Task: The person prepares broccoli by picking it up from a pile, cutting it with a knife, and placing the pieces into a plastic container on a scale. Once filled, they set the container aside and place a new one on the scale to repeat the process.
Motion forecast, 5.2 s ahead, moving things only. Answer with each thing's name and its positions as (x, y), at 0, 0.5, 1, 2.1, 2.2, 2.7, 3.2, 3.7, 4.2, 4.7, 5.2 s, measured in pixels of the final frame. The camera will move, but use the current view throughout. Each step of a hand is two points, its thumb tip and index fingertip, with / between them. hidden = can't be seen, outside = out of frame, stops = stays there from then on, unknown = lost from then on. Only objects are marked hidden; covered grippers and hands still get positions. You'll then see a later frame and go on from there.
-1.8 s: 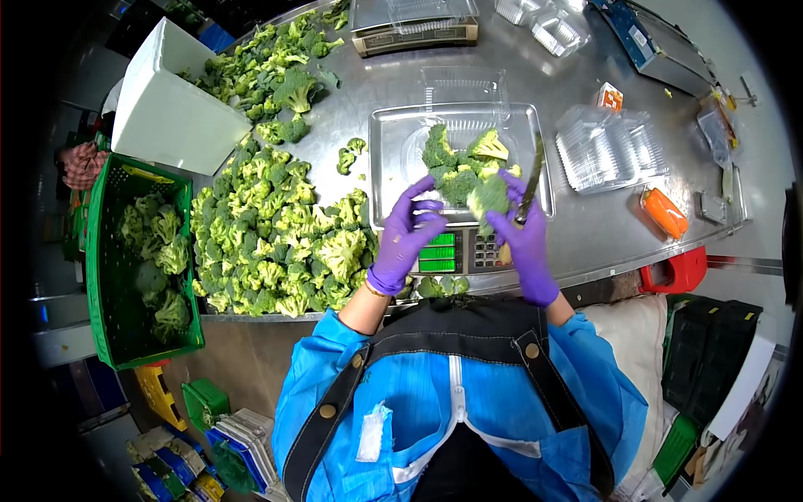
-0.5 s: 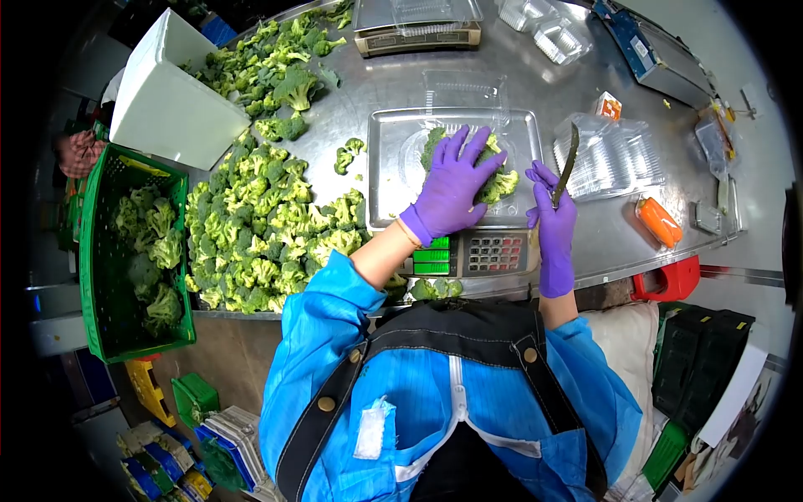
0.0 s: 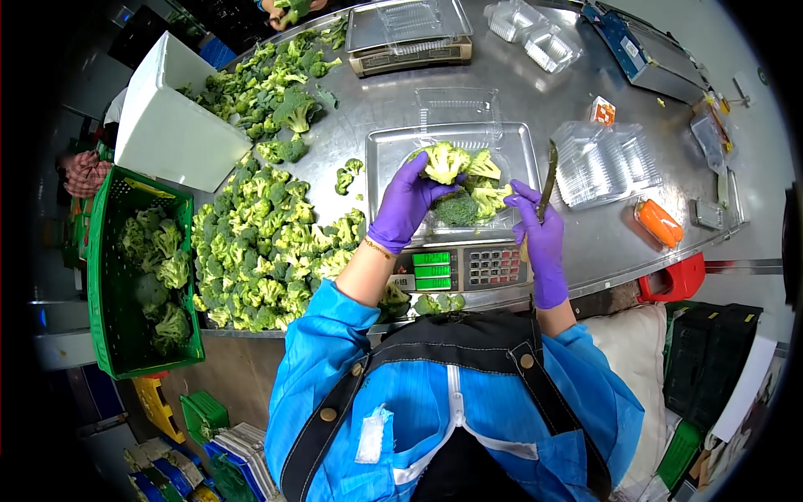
knife with wooden handle: (545, 201) (535, 202) (503, 173) (504, 181) (509, 185) (539, 207) (401, 251) (412, 248) (385, 285) hidden hidden
large broccoli head: (333, 265) hidden hidden hidden hidden (333, 270) (353, 277) (361, 275) (353, 263) (355, 276) (362, 276)
broccoli floret: (444, 162) (455, 164) (454, 170) (432, 173) (424, 175) stops
left hand: (429, 157)/(447, 147) (459, 177)/(458, 148) (460, 181)/(460, 157) (442, 176)/(430, 149) (417, 183)/(402, 156) (329, 289)/(311, 254) (372, 302)/(335, 253) (339, 276)/(363, 258) (334, 265)/(360, 243) (365, 312)/(367, 271) (360, 304)/(364, 265)
right hand: (519, 200)/(516, 186) (515, 190)/(516, 172) (491, 179)/(491, 152) (486, 180)/(494, 168) (497, 188)/(501, 170) (514, 205)/(511, 193) (388, 287)/(385, 242) (390, 278)/(382, 238) (385, 294)/(397, 290) (380, 309)/(395, 296) (382, 305)/(395, 297)

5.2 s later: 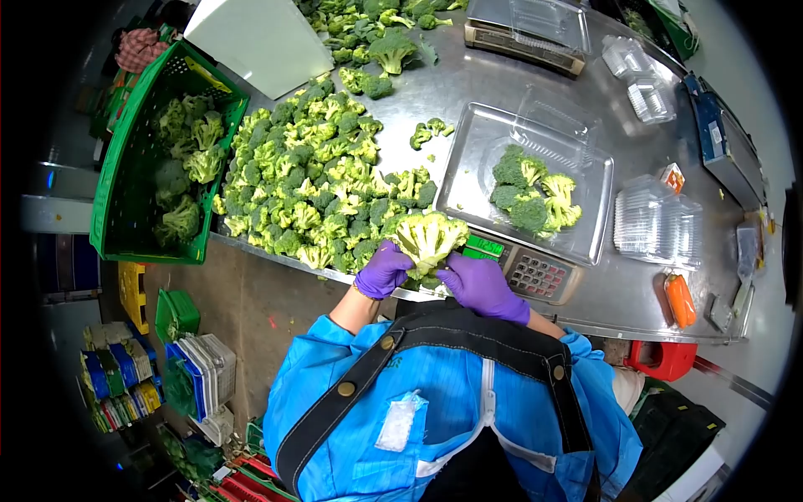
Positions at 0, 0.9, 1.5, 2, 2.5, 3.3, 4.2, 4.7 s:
knife with wooden handle: hidden (463, 261) (452, 246) (444, 250) (442, 265) hidden (448, 258) (441, 259)
large broccoli head: (432, 238) (432, 233) (436, 249) (423, 232) (419, 231) (420, 230) (416, 231) (414, 235)
left hand: (414, 265)/(427, 228) (411, 232)/(429, 214) (417, 241)/(436, 222) (388, 218)/(427, 210) (388, 222)/(420, 207) (387, 231)/(400, 212) (387, 235)/(412, 217) (388, 239)/(405, 224)
right hand: (435, 275)/(447, 270) (444, 264)/(456, 246) (454, 258)/(458, 226) (438, 263)/(452, 248) (446, 272)/(457, 268) (442, 267)/(457, 269) (447, 271)/(459, 260) (444, 273)/(450, 260)

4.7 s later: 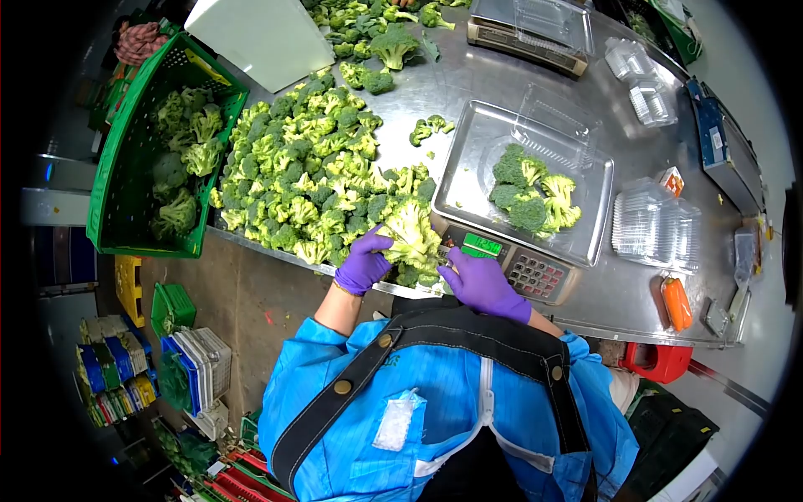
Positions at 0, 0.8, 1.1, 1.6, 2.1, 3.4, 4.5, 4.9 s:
knife with wooden handle: (439, 257) (434, 267) (445, 264) (575, 185) (533, 243) (604, 182) (648, 209) (615, 251)
large broccoli head: (412, 232) (430, 265) (435, 261) (454, 242) (476, 250) (568, 190) (576, 190) (576, 190)
left hand: (385, 236)/(403, 221) (400, 285)/(417, 251) (401, 263)/(435, 234) (430, 238)/(465, 214) (452, 243)/(489, 215) (481, 182)/(505, 147) (367, 192)/(357, 171) (411, 182)/(402, 157)
right hand: (441, 271)/(448, 258) (450, 279)/(438, 250) (467, 267)/(457, 251) (556, 186)/(566, 174) (506, 246)/(509, 221) (560, 207)/(575, 190) (609, 210)/(620, 196) (606, 261)/(614, 262)

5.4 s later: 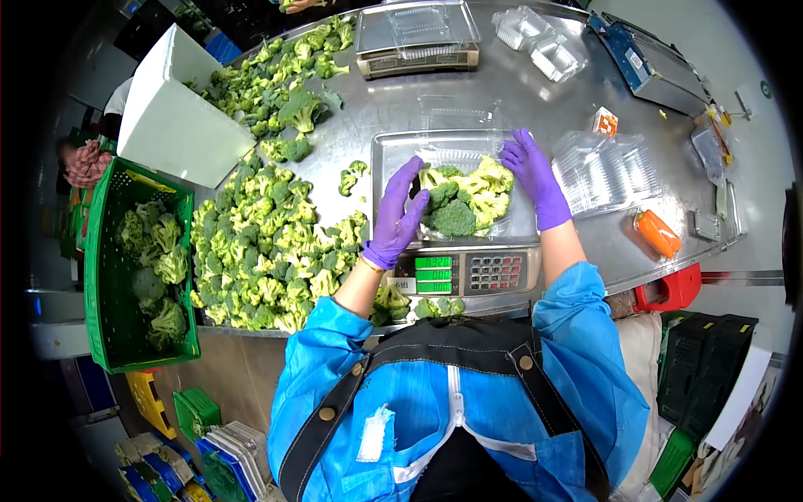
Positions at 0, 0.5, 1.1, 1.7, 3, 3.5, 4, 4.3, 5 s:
clear plastic clamshell container: (460, 186) (459, 194) (458, 195) (457, 199) (501, 153) (582, 101) (575, 108) stops
clear plastic clamshell container: hidden hidden hidden hidden (618, 169) (618, 169) (611, 180) (470, 173) (460, 186)
large broccoli head: (489, 181) (489, 181) (482, 187) (482, 186) (542, 138) hidden hidden hidden hidden
left hand: (425, 195)/(418, 164) (412, 215)/(402, 186) (408, 232)/(405, 202) (414, 237)/(407, 204) (422, 189)/(444, 189) unknown
right hand: (523, 133)/(511, 131) (506, 200)/(512, 171) (510, 223)/(504, 184) (500, 234)/(511, 184) (566, 175)/(564, 176) (586, 133)/(592, 129) (615, 180)/(612, 184) (482, 231)/(486, 227) (550, 257)/(564, 234)

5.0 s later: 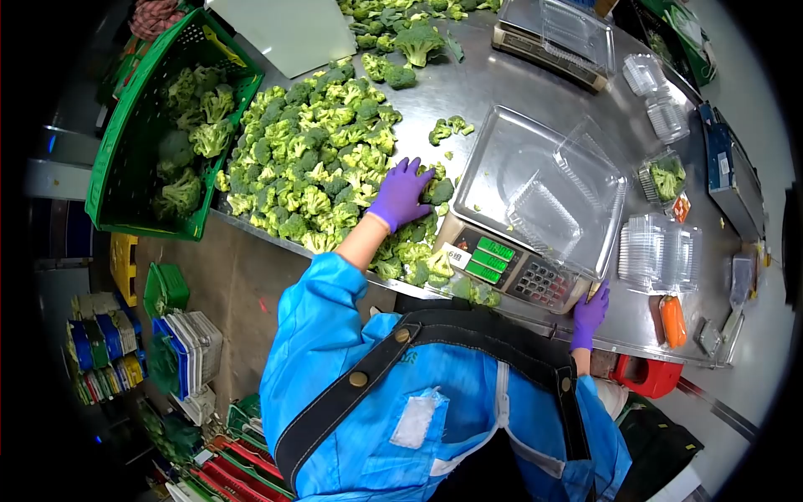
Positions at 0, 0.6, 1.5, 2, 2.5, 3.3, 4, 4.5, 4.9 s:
knife with wooden handle: (600, 274) (652, 295) (534, 262) (541, 263) (621, 272) (617, 268) (613, 264) (605, 259) (597, 254)
broccoli floret: (433, 186) (410, 165) (548, 193) stops
broccoli floret: hidden hidden (343, 173) (398, 175) (548, 185) (490, 185) (487, 185) (528, 222) (528, 222)
left hand: (428, 205)/(431, 170) (397, 168)/(419, 146) (362, 181)/(349, 162) (395, 184)/(395, 158) (548, 191)/(550, 168) (468, 175)/(469, 148) (483, 197)/(492, 167) (488, 179)/(484, 155) (315, 161)/(291, 160)
right hand: (586, 293)/(607, 280) (632, 296)/(627, 286) (521, 266)/(520, 258) (528, 263)/(528, 257) (598, 270)/(601, 265) (592, 268)/(593, 265) (597, 258)/(621, 242) (583, 238)/(603, 219) (589, 243)/(598, 226)

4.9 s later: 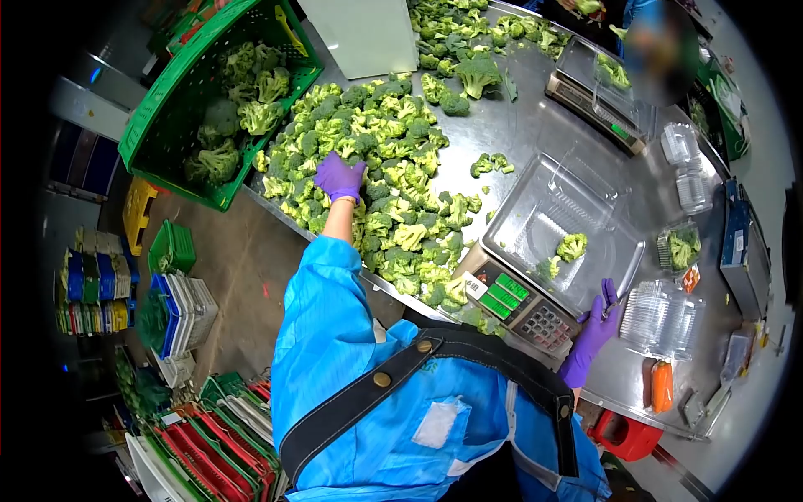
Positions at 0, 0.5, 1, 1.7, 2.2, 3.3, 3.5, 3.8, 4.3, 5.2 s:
knife with wooden handle: (606, 307) (604, 310) (596, 301) (475, 265) (548, 293) (513, 248) (590, 271) (608, 296) (600, 281) (566, 285)
broccoli floret: (345, 157) (410, 189) (534, 245) stops
broccoli floret: hidden hidden hidden (362, 158) (551, 245) stops
broccoli floret: hidden hidden hidden hidden hidden (474, 237) (561, 241) (582, 266) (579, 272) hidden
broccoli floret: hidden hidden hidden hidden hidden hidden hidden hidden (349, 129) (464, 238)
left hand: (360, 166)/(337, 158) (393, 185)/(412, 176) (489, 202)/(489, 179) (347, 154)/(374, 147) (514, 215)/(523, 185) (443, 222)/(461, 212) (357, 150)/(348, 127) (317, 147)/(309, 130) (340, 136)/(343, 121) (457, 212)/(485, 230)
right hand: (600, 296)/(611, 283) (595, 298)/(603, 283) (579, 289)/(584, 273) (458, 255)/(460, 242) (526, 272)/(533, 257) (485, 245)/(495, 229) (565, 252)/(571, 245) (594, 275)/(597, 270) (589, 276)/(597, 275) (549, 272)/(551, 259)

